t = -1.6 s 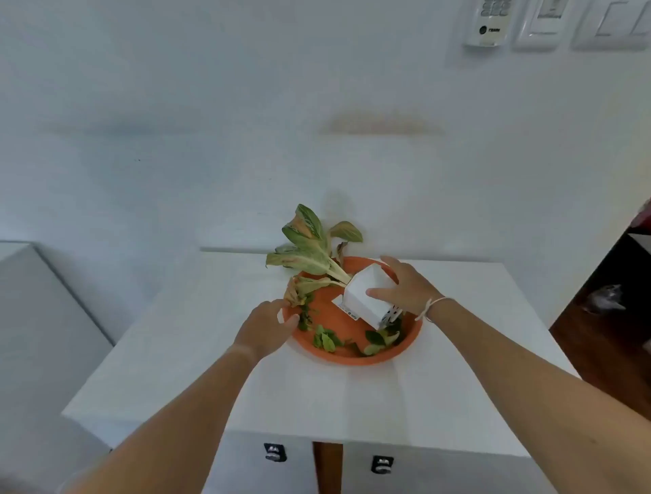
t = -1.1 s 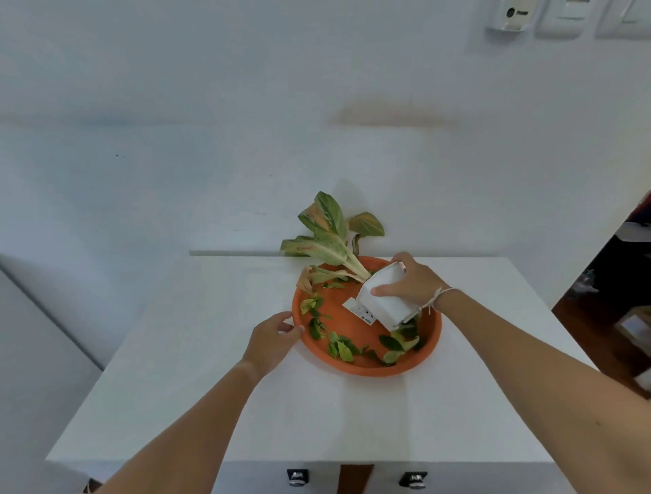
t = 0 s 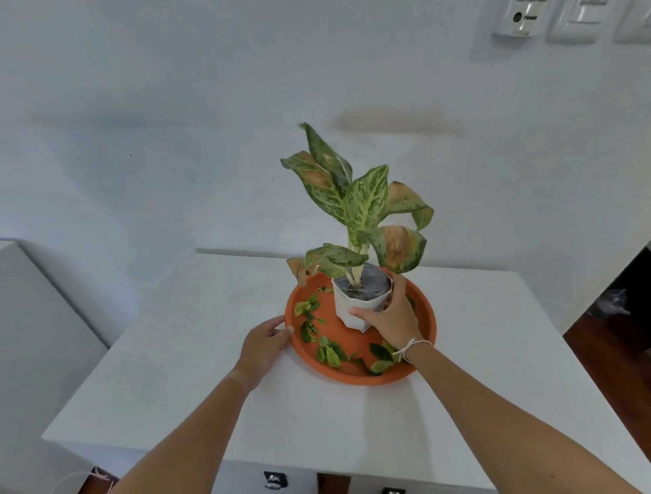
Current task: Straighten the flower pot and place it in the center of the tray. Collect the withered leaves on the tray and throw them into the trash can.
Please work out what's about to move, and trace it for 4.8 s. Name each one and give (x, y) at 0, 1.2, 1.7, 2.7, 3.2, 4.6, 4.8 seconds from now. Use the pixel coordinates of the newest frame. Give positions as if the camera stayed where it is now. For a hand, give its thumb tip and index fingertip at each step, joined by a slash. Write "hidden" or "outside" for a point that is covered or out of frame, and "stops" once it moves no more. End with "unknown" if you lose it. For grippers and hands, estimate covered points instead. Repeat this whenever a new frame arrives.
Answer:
bunch of small green leaves: (317, 334) (317, 334) (326, 347) (340, 354) (335, 332) hidden hidden
bunch of dark and pale leaves: (382, 356) (382, 356) (384, 350) (377, 362) (396, 342) hidden hidden
left hand: (290, 323)/(293, 313) (296, 323)/(288, 297) (317, 329)/(319, 293) (334, 356)/(345, 353) (337, 334)/(347, 327) (343, 358)/(324, 364) (343, 354)/(333, 340)
right hand: (348, 310)/(382, 271) (364, 337)/(389, 279) (371, 356)/(386, 321) (388, 355)/(376, 370) (387, 339)/(374, 330) (360, 355)/(358, 355) (361, 353)/(362, 354)

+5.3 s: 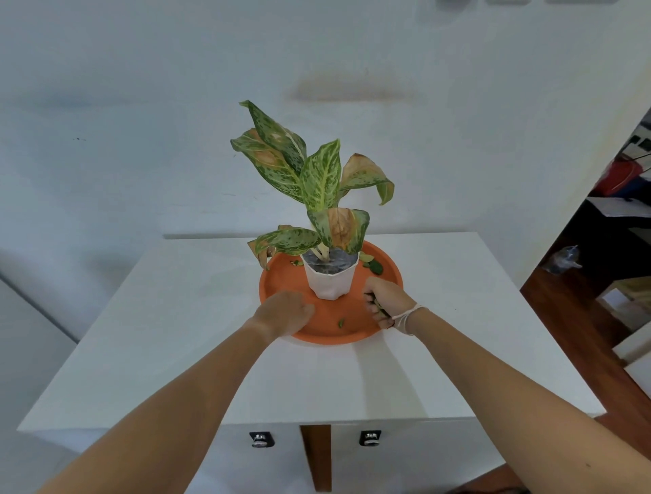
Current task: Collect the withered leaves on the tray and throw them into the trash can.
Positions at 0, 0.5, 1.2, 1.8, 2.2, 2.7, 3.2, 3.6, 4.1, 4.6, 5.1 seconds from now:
bunch of small green leaves: hidden (287, 309) (289, 305) (397, 320) (560, 396) outside outside outside hidden hidden hidden
bunch of dark and pale leaves: (377, 305) hidden hidden (457, 334) (619, 434) outside outside outside hidden hidden hidden
single small green leaf: (341, 324) (341, 322) hidden hidden (434, 361) stops
left hand: (306, 302)/(300, 320) (288, 302)/(275, 300) (289, 300)/(276, 298) (397, 318)/(401, 319) (566, 394)/(574, 398) outside outside outside outside outside (625, 291)/(607, 293)
right hand: (366, 295)/(371, 299) (343, 304)/(353, 311) (330, 319)/(347, 325) (443, 304)/(449, 319) (602, 390)/(614, 413) outside outside outside outside outside outside

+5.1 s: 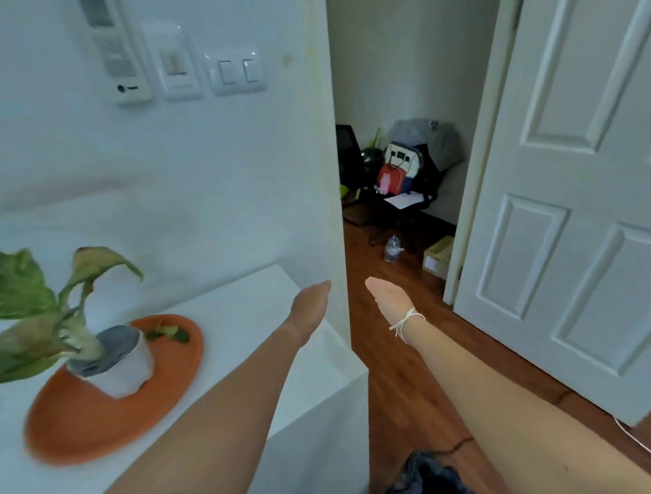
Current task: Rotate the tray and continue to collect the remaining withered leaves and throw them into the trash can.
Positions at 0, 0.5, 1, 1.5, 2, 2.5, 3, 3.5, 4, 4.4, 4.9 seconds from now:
round orange tray: (114, 387) (114, 387) (114, 387) (114, 387) (115, 387) (116, 389) (130, 391) (125, 392) (116, 383) (109, 390) (118, 397)
left hand: (327, 281)/(331, 284) (106, 422)/(124, 427) outside (38, 429)/(54, 415) (43, 444)/(33, 427) (32, 462)/(43, 460) (20, 451)/(41, 433) (26, 439)/(21, 418) (49, 442)/(18, 437) (24, 456)/(13, 435) (26, 448)/(9, 430)
right hand: (367, 283)/(364, 282) (169, 392)/(184, 372) (116, 394)/(121, 374) (168, 347)/(168, 337) (172, 349)/(172, 337) (177, 347)/(179, 333) (193, 345)/(204, 331) (203, 350)/(197, 358) (184, 374)/(182, 377) (185, 365)/(182, 368) (190, 357)/(193, 364)

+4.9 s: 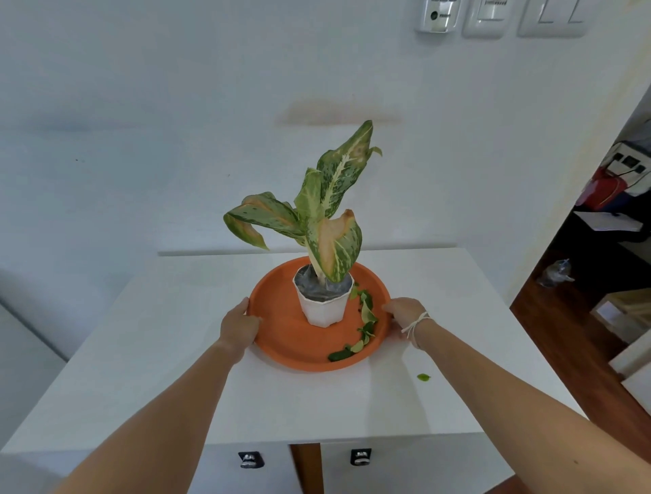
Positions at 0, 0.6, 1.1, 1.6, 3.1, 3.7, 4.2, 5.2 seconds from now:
round orange tray: (319, 314) (325, 307) stops
small clump of withered leaves: (346, 351) (346, 351) (346, 351) (346, 351) hidden (341, 339) (347, 333) (357, 323)
clump of dark green leaves: (366, 315) (366, 315) (366, 315) (382, 325) (391, 309) (423, 328) (424, 333) (436, 344)
left hand: (258, 321)/(246, 300) (263, 318)/(252, 298) (269, 323)/(257, 303) (285, 311)/(278, 304) (323, 327)/(334, 328) (320, 316)/(322, 318) (347, 327)/(353, 324) (338, 312)/(344, 316)
right hand: (385, 309)/(380, 316) (385, 321)/(381, 321) (380, 325)/(377, 326) (353, 327)/(368, 284) (364, 306)/(364, 298) (394, 301)/(392, 304) (384, 295)/(386, 309) (393, 307)/(386, 313)

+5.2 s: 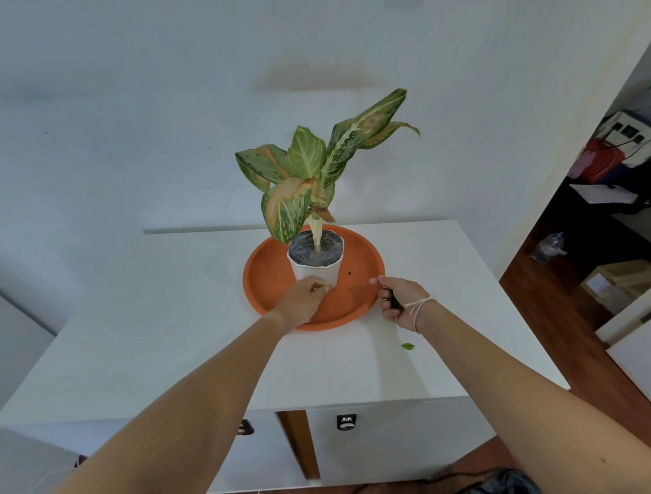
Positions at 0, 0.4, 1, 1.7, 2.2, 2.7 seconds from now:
small clump of withered leaves: (323, 286) (306, 284) (355, 288) (418, 306) (620, 380) (641, 490)
clump of dark green leaves: (395, 300) (403, 314) (431, 335) (553, 402) outside outside
left hand: (324, 285)/(330, 289) (306, 284)/(304, 289) (352, 291)/(342, 295) (417, 303)/(401, 306) (607, 370)/(612, 394) (629, 490)/(628, 490)
right hand: (379, 279)/(371, 284) (383, 277)/(397, 297) (407, 345)/(404, 342) (468, 329)/(476, 338) (646, 435)/outside outside

